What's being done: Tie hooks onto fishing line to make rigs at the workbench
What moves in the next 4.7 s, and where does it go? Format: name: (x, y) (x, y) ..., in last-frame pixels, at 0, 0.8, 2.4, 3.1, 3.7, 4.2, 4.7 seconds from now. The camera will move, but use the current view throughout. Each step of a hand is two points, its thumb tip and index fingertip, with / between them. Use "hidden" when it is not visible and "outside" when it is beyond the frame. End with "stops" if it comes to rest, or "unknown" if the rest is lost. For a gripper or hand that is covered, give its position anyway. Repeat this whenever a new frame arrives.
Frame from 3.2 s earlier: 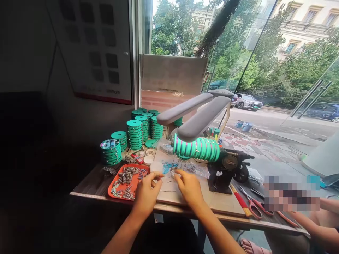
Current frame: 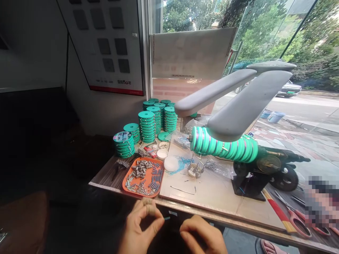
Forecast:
fishing line rig with thin blue sleeve: (167, 218) (174, 237) (169, 241) hidden hidden hidden hidden
left hand: (163, 214)/(159, 220) (172, 244)/(169, 236) (166, 240)/(166, 243) (164, 239)/(165, 241) (164, 238)/(164, 241) unknown

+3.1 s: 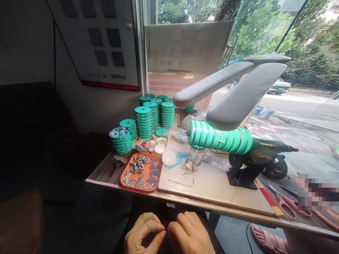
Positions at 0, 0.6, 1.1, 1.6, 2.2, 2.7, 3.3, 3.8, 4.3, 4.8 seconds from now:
right hand: (173, 226)/(176, 233) (174, 225)/(179, 231) (174, 224)/(179, 232) (175, 221)/(173, 218) (177, 214)/(174, 213) (177, 212)/(175, 214) (174, 215)/(170, 208) (172, 204)/(169, 207) unknown

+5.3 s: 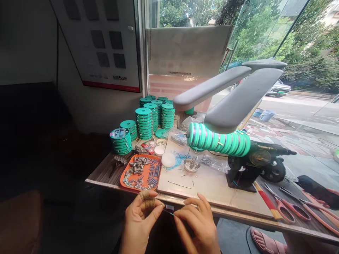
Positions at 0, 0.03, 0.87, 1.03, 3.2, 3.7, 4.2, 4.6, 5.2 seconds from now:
right hand: (183, 215)/(176, 218) (183, 215)/(176, 217) (183, 212)/(177, 215) (184, 214)/(177, 217) (190, 200)/(187, 204) (193, 198)/(191, 202) (186, 191)/(184, 196) (185, 190)/(183, 195) (210, 189)/(206, 193)

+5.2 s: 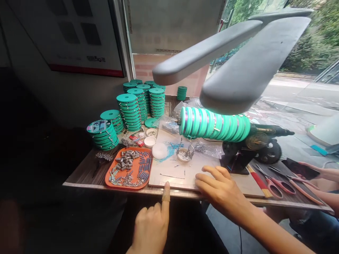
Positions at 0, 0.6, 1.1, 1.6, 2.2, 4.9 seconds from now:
left hand: (154, 212)/(165, 185) (153, 208)/(167, 184) (180, 225)/(191, 220) (171, 191)/(168, 190) (174, 189)/(171, 191) (167, 187)/(168, 192)
right hand: (204, 182)/(199, 185) (207, 184)/(208, 186) (195, 191)/(192, 197) (176, 192)/(171, 198) (179, 190)/(177, 195) (206, 226)/(193, 214)

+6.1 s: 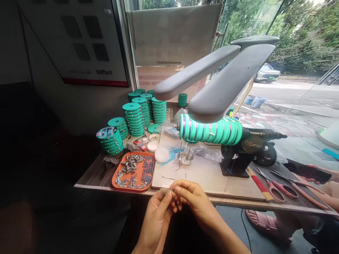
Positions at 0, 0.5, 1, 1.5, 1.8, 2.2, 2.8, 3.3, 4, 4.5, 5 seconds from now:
fishing line rig with thin blue sleeve: (173, 190) (172, 189) (172, 190) (172, 191) (172, 192) (172, 194) (172, 195) (182, 201) (203, 208) (202, 197) (206, 201)
left hand: (172, 190)/(175, 201) (173, 191)/(175, 203) (173, 192)/(175, 202) (173, 192)/(175, 202) (173, 192)/(176, 203) (176, 194)/(178, 207) (175, 196)/(179, 210) (184, 205)/(181, 199) (207, 209)/(205, 211) (207, 198)/(203, 204) (205, 204)/(208, 207)
right hand: (174, 187)/(169, 191) (172, 186)/(171, 192) (173, 184)/(170, 190) (173, 188)/(171, 194) (172, 188)/(170, 194) (173, 189)/(172, 195) (172, 191)/(171, 194) (225, 212)/(224, 209) (208, 234)/(197, 228) (206, 194)/(195, 185) (207, 201)/(200, 194)

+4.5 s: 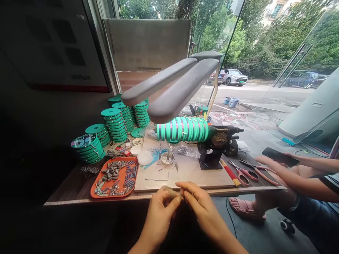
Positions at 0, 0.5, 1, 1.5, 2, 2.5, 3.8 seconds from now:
fishing line rig with thin blue sleeve: (181, 195) (183, 198) (182, 199) (175, 194) (174, 179) (187, 195) (175, 183)
left hand: (184, 195)/(183, 201) (182, 200)/(186, 203) (183, 196)/(184, 202) (181, 193)/(181, 202) (174, 190)/(182, 188) (187, 196)/(186, 202) (178, 189)/(180, 195)
right hand: (184, 191)/(176, 185) (183, 197)/(179, 193) (184, 198)/(180, 189) (175, 193)/(180, 195) (174, 173)/(174, 177) (190, 197)/(190, 196) (177, 182)/(180, 184)

